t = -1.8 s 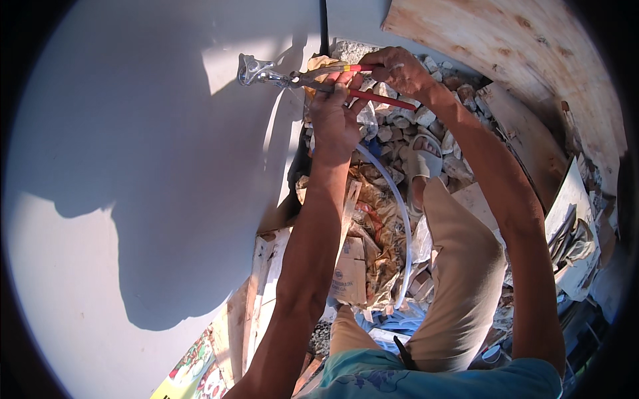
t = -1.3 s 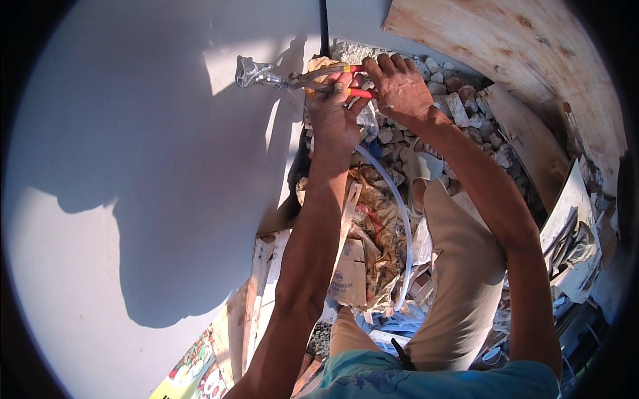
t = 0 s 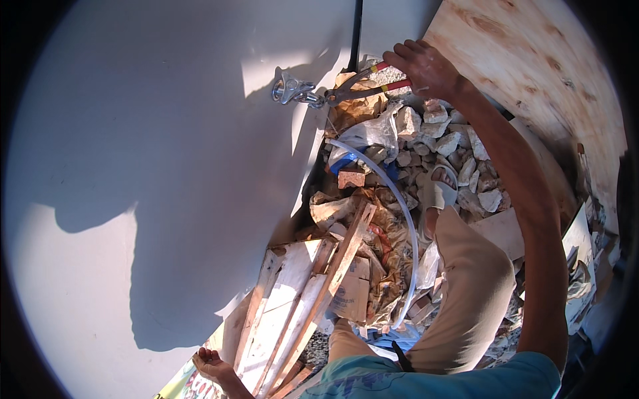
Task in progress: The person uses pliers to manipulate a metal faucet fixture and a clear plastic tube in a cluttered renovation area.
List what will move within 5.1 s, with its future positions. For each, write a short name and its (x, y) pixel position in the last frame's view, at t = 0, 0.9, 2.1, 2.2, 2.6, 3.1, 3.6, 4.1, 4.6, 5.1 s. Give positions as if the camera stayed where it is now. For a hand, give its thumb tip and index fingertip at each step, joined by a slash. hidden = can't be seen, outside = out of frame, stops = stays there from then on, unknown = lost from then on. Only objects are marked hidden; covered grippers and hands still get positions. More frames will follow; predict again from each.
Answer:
red-handled pincer pliers: (369, 84) (368, 75) (374, 102) (372, 97) (371, 90) (373, 88) (373, 90) (369, 84) (366, 79) (362, 75)
left hand: (192, 354)/(196, 349) (154, 353)/(147, 348) (150, 347)/(141, 344) (151, 346)/(141, 343) (150, 342)/(141, 340) (152, 339)/(142, 336) (153, 338)/(143, 337) unknown
right hand: (411, 70)/(387, 57) (400, 55)/(375, 44) (410, 112)/(393, 79) (407, 109)/(391, 75) (406, 98)/(391, 63) (407, 91)/(396, 61) (399, 89)/(395, 68) (399, 74)/(384, 59) (393, 61)/(375, 51) (386, 59)/(366, 46)

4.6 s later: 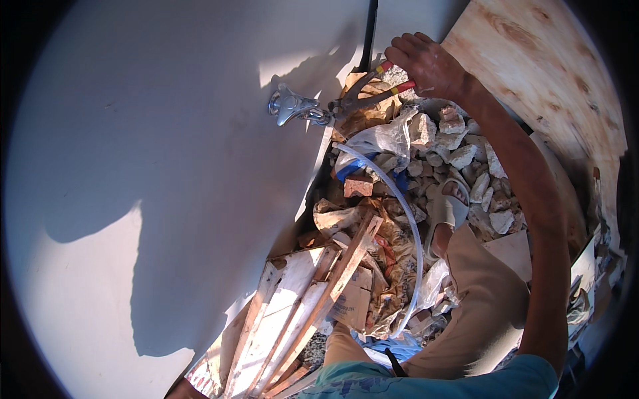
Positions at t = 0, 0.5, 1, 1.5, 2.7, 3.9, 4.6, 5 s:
red-handled pincer pliers: (379, 85) (375, 80) (371, 68) (400, 147) (302, 176) (292, 178) stops
right hand: (411, 66)/(391, 54) (404, 62)/(381, 48) (389, 67)/(379, 36) (413, 173)/(400, 157) (293, 226)/(275, 191) (289, 228)/(258, 186) (293, 224)/(258, 186) (293, 224)/(258, 185)

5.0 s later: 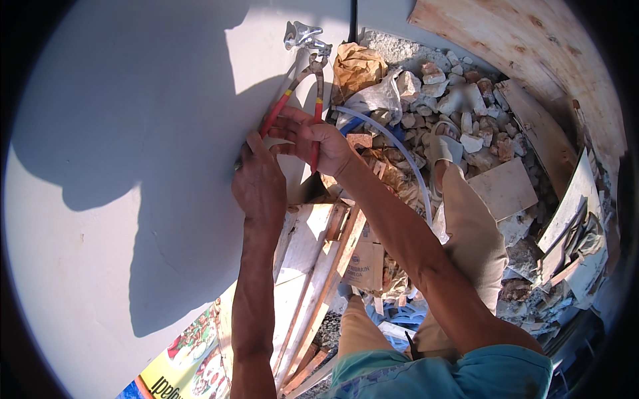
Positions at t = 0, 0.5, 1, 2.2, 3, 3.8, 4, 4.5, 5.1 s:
red-handled pincer pliers: (304, 98) (305, 98) (303, 96) (301, 97) (376, 75) (382, 76) (373, 64) (370, 54) (364, 46)
left hand: (270, 152)/(259, 141) (266, 143)/(260, 138) (265, 132)/(258, 132) (270, 143)/(268, 136) (354, 105)/(353, 104) (376, 73)/(384, 82) (376, 64)/(385, 71) (373, 51)/(384, 51) (365, 40)/(373, 33)
right hand: (307, 133)/(274, 110) (313, 133)/(277, 112) (307, 129)/(272, 104) (298, 120)/(276, 102) (374, 113)/(358, 94) (405, 65)/(397, 60) (395, 45)/(388, 41) (387, 39)/(378, 34) (382, 35)/(372, 27)

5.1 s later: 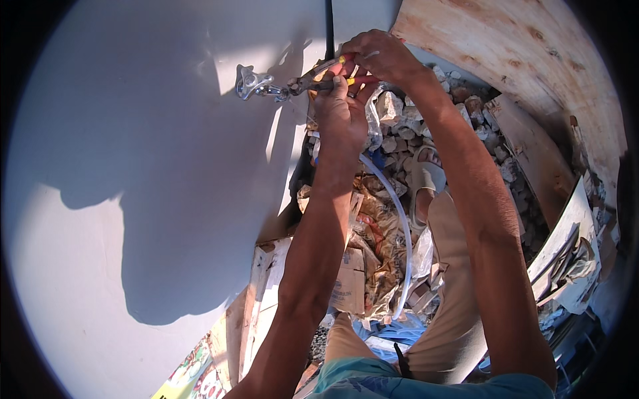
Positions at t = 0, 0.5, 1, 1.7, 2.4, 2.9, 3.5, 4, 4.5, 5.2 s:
red-handled pincer pliers: (337, 75) (336, 67) (334, 64) (349, 61) (349, 64) (348, 58) (344, 56) (341, 58) (342, 59) (338, 53)
left hand: (336, 70)/(347, 60) (333, 64)/(341, 55) (330, 61)/(335, 54) (361, 95)/(351, 68) (346, 62)/(339, 55) (343, 58)/(335, 53) (345, 56)/(331, 48) (345, 65)/(335, 51) (347, 69)/(334, 51) (343, 59)/(327, 47)
right hand: (359, 59)/(347, 49) (355, 56)/(345, 45) (368, 60)/(344, 30) (369, 54)/(355, 41) (364, 49)/(349, 37) (362, 45)/(343, 33) (352, 45)/(338, 29) (362, 50)/(346, 30) (367, 51)/(345, 31) (351, 43)/(343, 23)

